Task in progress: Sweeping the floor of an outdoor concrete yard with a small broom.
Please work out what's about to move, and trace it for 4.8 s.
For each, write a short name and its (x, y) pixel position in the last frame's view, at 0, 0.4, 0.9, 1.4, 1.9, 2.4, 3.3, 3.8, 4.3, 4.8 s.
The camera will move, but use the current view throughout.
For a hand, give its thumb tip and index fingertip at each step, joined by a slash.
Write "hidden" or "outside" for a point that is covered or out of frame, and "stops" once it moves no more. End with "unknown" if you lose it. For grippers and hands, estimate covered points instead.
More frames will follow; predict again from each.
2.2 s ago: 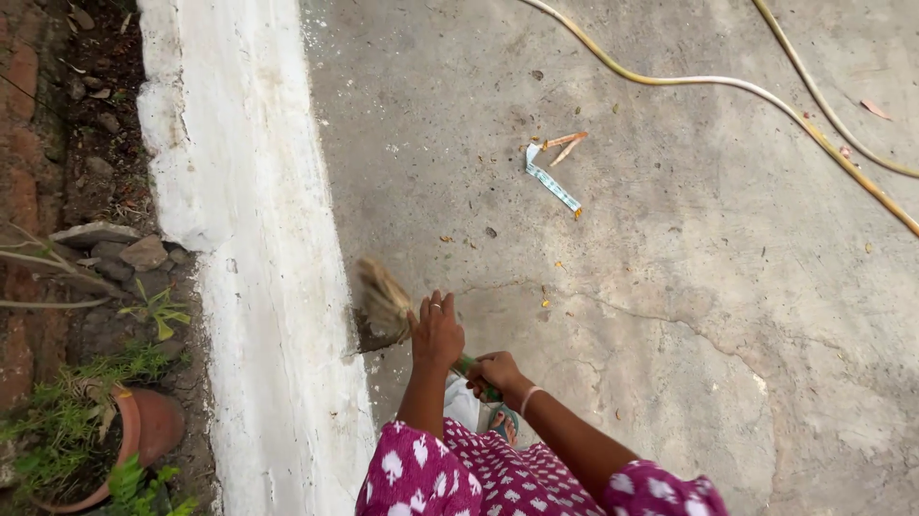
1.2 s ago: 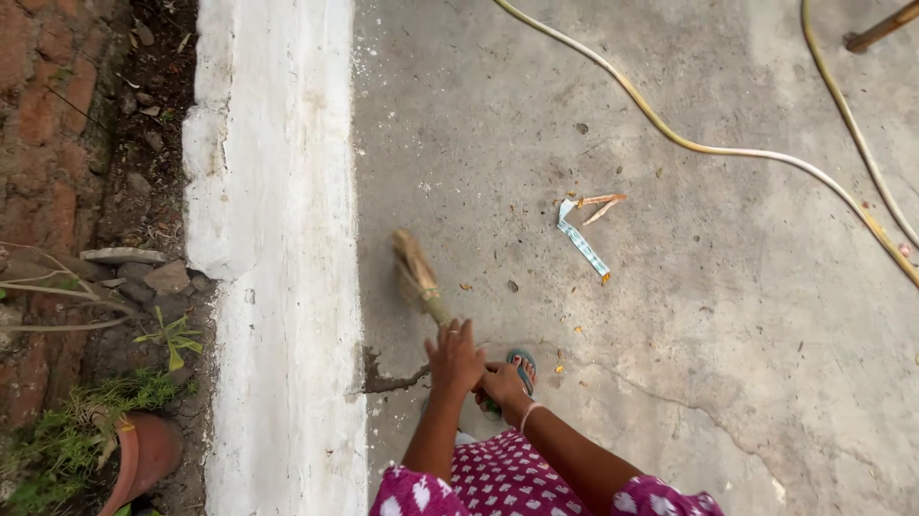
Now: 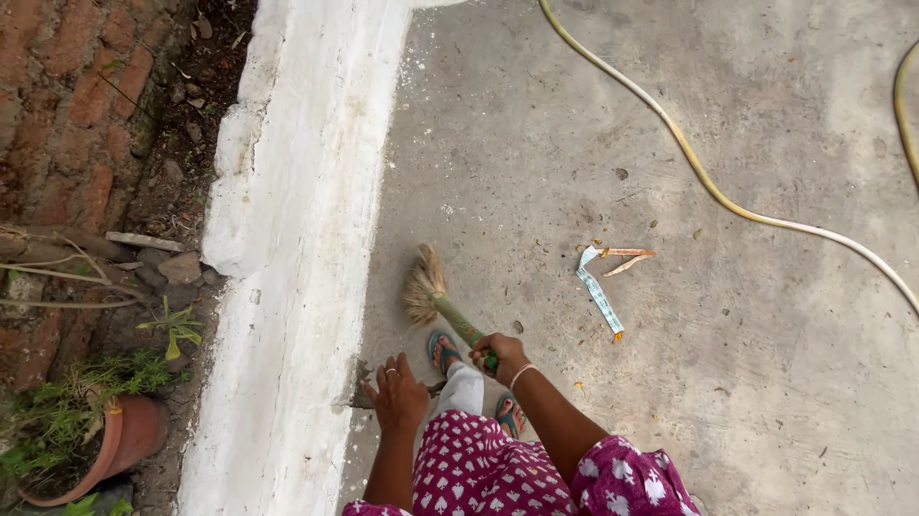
small straw broom with green handle: (444, 307) (546, 286) (442, 222) (507, 239) (468, 192) (444, 196) (368, 127) (475, 134) (372, 64) (480, 80)
left hand: (420, 381)/(398, 353) (432, 320)/(412, 292) (408, 278)/(391, 251) (403, 268)/(388, 241) (414, 257)/(400, 232) (381, 231)/(364, 209) (366, 147)/(357, 132) (344, 135)/(339, 113) (347, 119)/(341, 99) (376, 61)/(367, 41)
right hand: (476, 344)/(474, 344) (550, 320)/(548, 322) (458, 287)/(457, 291) (524, 286)/(524, 290) (459, 255)/(463, 261) (479, 231)/(479, 233) (403, 156)/(403, 162) (472, 156)/(473, 163) (399, 98)/(397, 100) (492, 101)/(491, 104)

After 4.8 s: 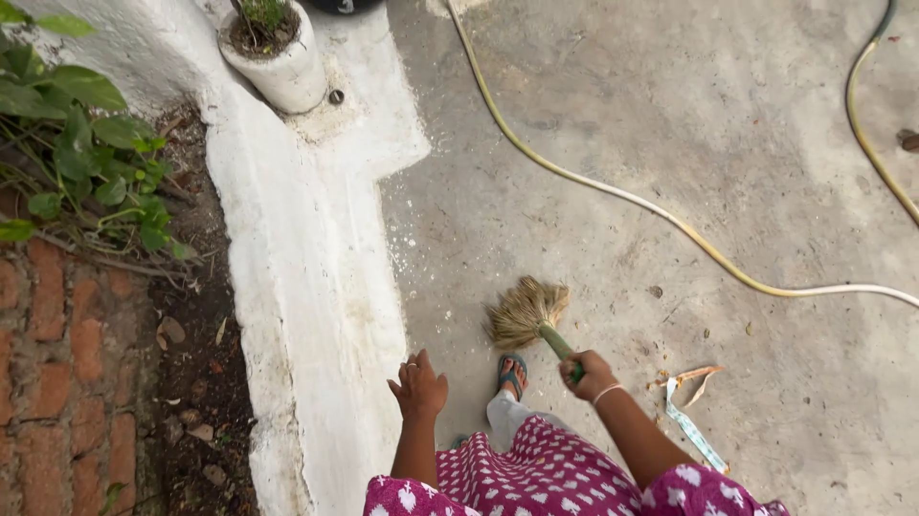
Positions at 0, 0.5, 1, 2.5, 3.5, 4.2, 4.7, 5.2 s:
small straw broom with green handle: (543, 328) (461, 271) (578, 279) (566, 151) (706, 195) (655, 161) (727, 162) (717, 123)
left hand: (443, 379)/(419, 352) (454, 351)/(432, 328) (471, 317)/(452, 294) (500, 201)/(496, 180) (627, 174)/(625, 154) (618, 144)/(614, 128) (650, 89)/(651, 76) (669, 89)/(671, 79)
right hand: (571, 355)/(567, 354) (496, 321)/(496, 324) (597, 310)/(592, 310) (546, 201)/(543, 207) (679, 227)/(675, 234) (637, 196)/(639, 197) (701, 182)/(700, 185) (729, 154)/(725, 152)

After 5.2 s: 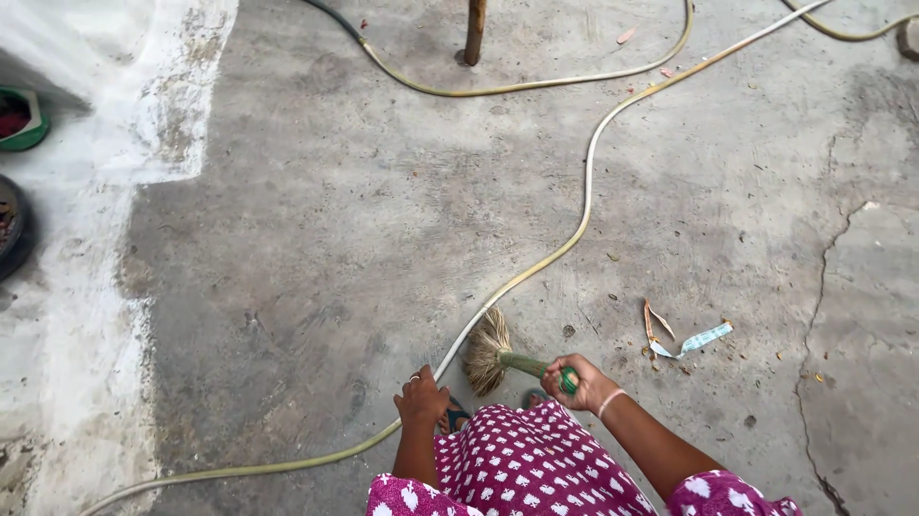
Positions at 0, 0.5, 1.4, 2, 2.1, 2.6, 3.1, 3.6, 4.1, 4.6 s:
small straw broom with green handle: (505, 358) (551, 318) (534, 304) (552, 277) (576, 269) (570, 264) (615, 206) (609, 207) (689, 183) (727, 202)
left hand: (446, 391)/(426, 372) (485, 349)/(463, 331) (499, 321)/(480, 304) (490, 315)/(472, 296) (495, 307)/(478, 289) (535, 217)/(534, 218) (549, 91)/(549, 109) (611, 96)/(622, 106) (655, 117)/(670, 122) (675, 110)/(690, 117)
right hand: (549, 366)/(548, 371) (563, 338)/(568, 340) (573, 364)/(577, 361) (597, 293)/(587, 302) (607, 294)/(601, 300) (623, 307)/(620, 310) (601, 257)/(601, 252) (641, 239)/(636, 241) (691, 245)/(695, 236) (727, 235)/(724, 235)

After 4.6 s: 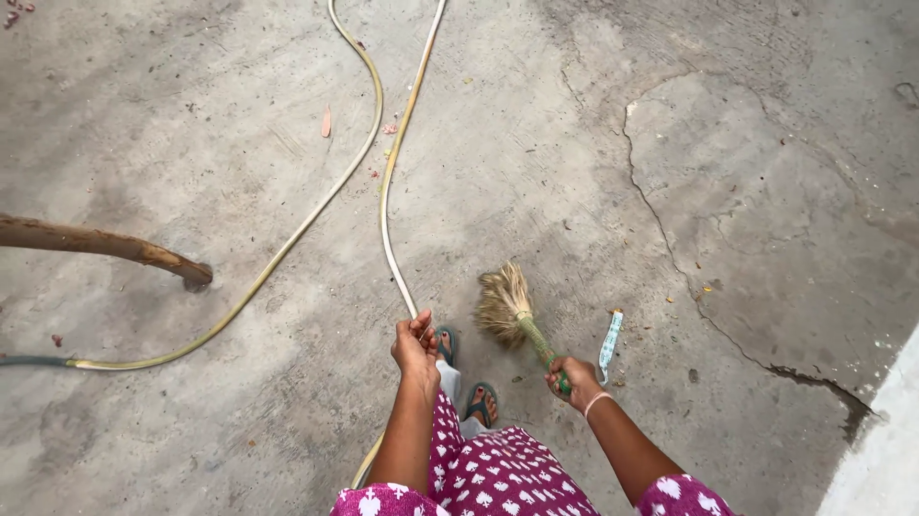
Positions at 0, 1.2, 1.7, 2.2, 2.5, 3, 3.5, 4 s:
small straw broom with green handle: (527, 324) (435, 220) (420, 258) (532, 210) (512, 260) (609, 237) (623, 359) (523, 346)
left hand: (406, 319)/(425, 312) (311, 233)/(331, 237) (383, 213)/(401, 219) (434, 220)/(452, 230) (484, 208)/(499, 223) (584, 230)/(586, 248) (594, 237)/(581, 252) (538, 258)/(536, 263)
right hand: (551, 366)/(550, 364) (438, 282)/(440, 280) (459, 291)/(457, 295) (539, 283)/(536, 277) (557, 305)/(553, 305) (587, 311)/(580, 320) (533, 379)/(530, 380) (483, 327)/(480, 327)

